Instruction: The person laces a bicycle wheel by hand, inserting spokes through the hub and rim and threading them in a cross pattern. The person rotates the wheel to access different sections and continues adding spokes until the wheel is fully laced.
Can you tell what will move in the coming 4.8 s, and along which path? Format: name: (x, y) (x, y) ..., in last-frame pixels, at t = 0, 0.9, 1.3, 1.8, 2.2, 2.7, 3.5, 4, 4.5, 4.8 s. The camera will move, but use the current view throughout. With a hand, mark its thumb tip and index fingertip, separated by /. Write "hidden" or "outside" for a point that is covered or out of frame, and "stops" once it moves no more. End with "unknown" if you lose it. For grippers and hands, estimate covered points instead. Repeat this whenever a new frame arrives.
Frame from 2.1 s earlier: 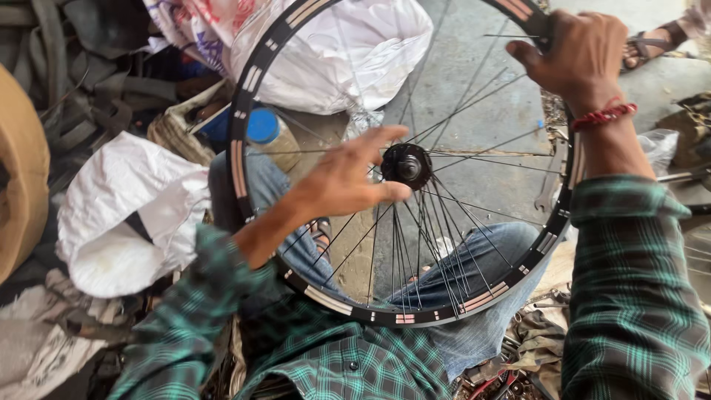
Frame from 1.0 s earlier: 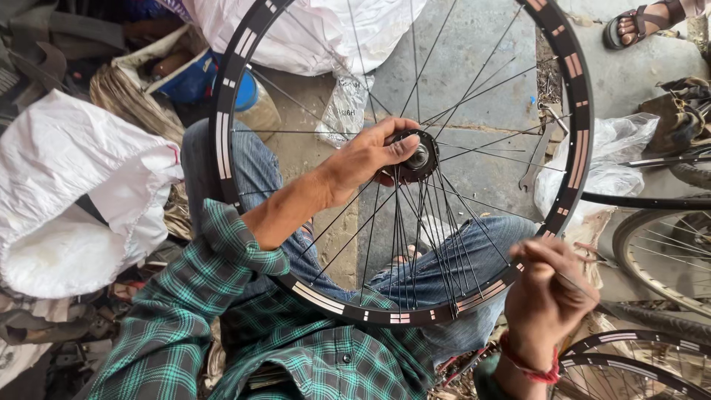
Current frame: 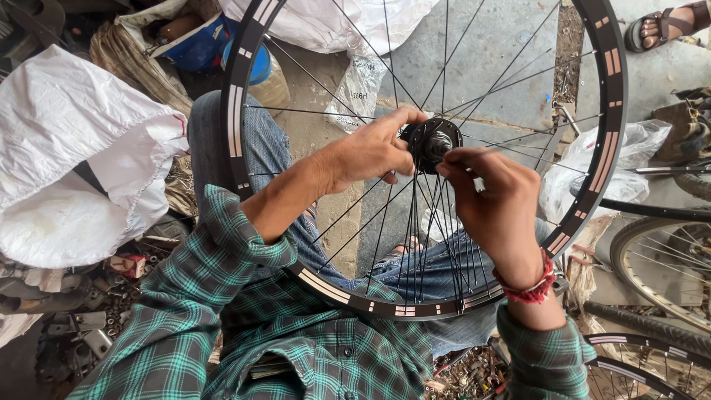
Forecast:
black spoked bicycle wheel: (429, 142) (429, 142) (429, 141) (429, 142) (430, 141) (432, 143) (438, 133) (443, 137) (455, 122) (455, 120)
thin black spoke: (531, 162) (502, 116) (503, 120) (494, 119) hidden hidden (466, 200) hidden hidden hidden
left hand: (411, 169)/(426, 125) (412, 178)/(427, 128) (410, 179)/(426, 130) (408, 181)/(426, 128) (410, 180)/(427, 129) (412, 180)/(430, 133) (429, 171)/(433, 118) (448, 174)/(452, 112) (464, 160)/(476, 96) (470, 159)/(484, 97)
right hand: (446, 162)/(452, 157) (445, 145)/(464, 131) (457, 131)/(554, 79) (470, 120)/(519, 86) (468, 132)/(470, 126) (455, 177)/(439, 162) (476, 187)/(473, 179) (576, 211)/(589, 202) (573, 203)/(580, 194) (569, 202)/(577, 193)

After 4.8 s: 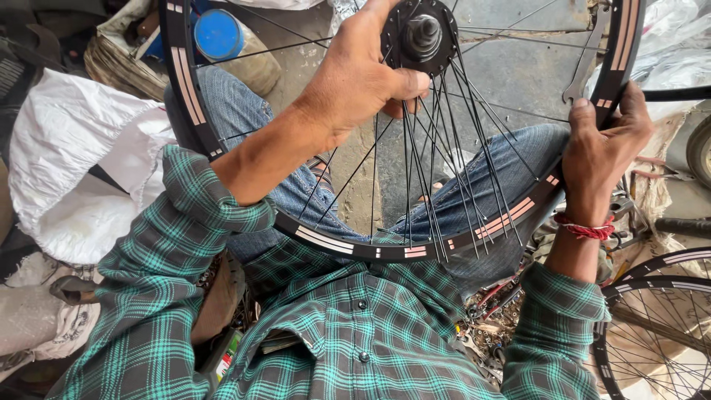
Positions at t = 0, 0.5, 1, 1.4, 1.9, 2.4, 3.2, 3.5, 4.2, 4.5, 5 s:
black spoked bicycle wheel: (416, 42) (416, 31) (409, 35) (407, 66) (402, 86) (398, 86) (393, 83) (393, 95) stops
left hand: (426, 81)/(427, 1) (431, 72)/outside (417, 72)/outside (412, 88)/(413, 40) (378, 74)/(401, 77) (367, 63)/(410, 85) (366, 159)/(357, 95) (345, 173)/(358, 131) (348, 37)/(350, 6) (367, 76)/(384, 87) (388, 34)/(388, 45)
right hand: (584, 106)/(593, 91) (586, 104)/(589, 89) (579, 100)/(588, 81) (591, 83)/(597, 65) (571, 2)/outside outside outside outside outside outside outside

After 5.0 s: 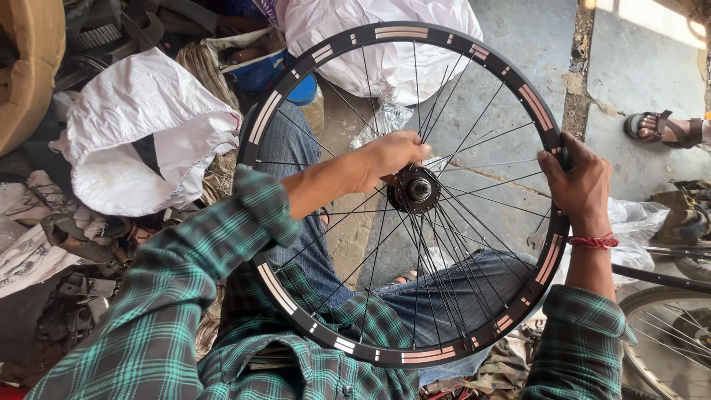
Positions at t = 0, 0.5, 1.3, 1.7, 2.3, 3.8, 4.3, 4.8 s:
left hand: (427, 150)/(423, 157) (438, 137)/(431, 138) (408, 115)/(405, 114) (381, 119)/(379, 120) (340, 142)/(327, 163) (405, 146)/(419, 141) (391, 143)/(390, 149) (393, 164)/(398, 157)
right hand: (542, 153)/(556, 136) (540, 153)/(557, 133) (540, 152)/(561, 133) (536, 154)/(555, 132) (542, 160)/(560, 144) (534, 163)/(553, 153) stops

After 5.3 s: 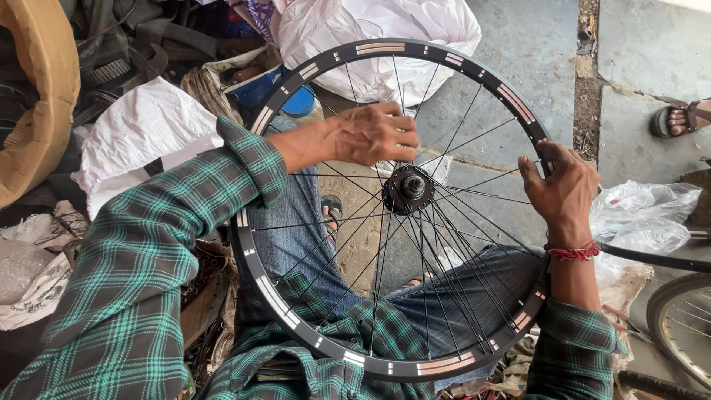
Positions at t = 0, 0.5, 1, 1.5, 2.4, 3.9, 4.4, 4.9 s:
left hand: (402, 147)/(404, 151) (381, 136)/(375, 135) (374, 134)/(369, 136) (309, 188)/(322, 182) (394, 161)/(404, 168) (447, 174)/(439, 169) (443, 178)/(433, 176) (448, 160)/(438, 166)
right hand: (523, 162)/(540, 147) (527, 160)/(544, 147) (524, 159)/(543, 149) (519, 160)/(536, 149) (517, 159)/(534, 152) (539, 140)/(538, 146) (597, 140)/(543, 138) (611, 142)/(553, 138)

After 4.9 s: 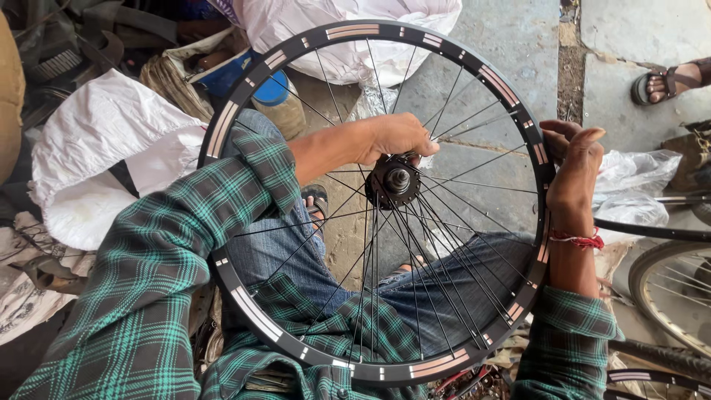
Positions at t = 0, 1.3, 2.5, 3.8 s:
left hand: (437, 151)/(427, 158) (426, 150)/(427, 140) (358, 126)/(350, 120) (352, 154)/(348, 164)
right hand: (605, 128)/(544, 125) (565, 132)/(533, 129) (521, 136)/(535, 131) (513, 136)/(532, 141)

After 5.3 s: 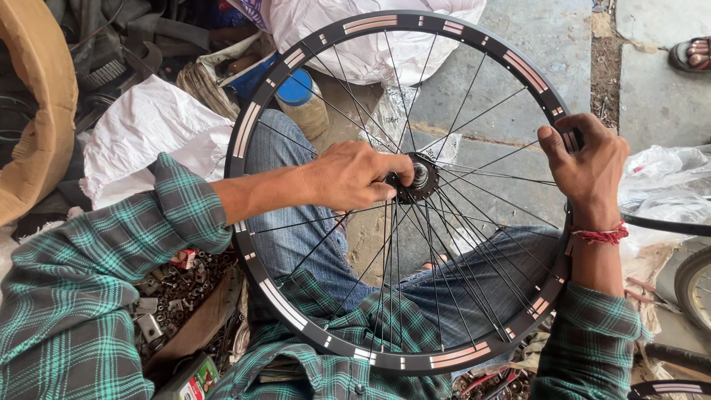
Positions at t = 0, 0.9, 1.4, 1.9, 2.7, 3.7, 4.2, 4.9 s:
left hand: (391, 196)/(403, 179) (416, 225)/(417, 221) (374, 230)/(374, 215) (326, 157)/(319, 156) (378, 134)/(372, 125) (389, 201)/(371, 202) (393, 188)/(378, 191) (361, 198)/(356, 196)

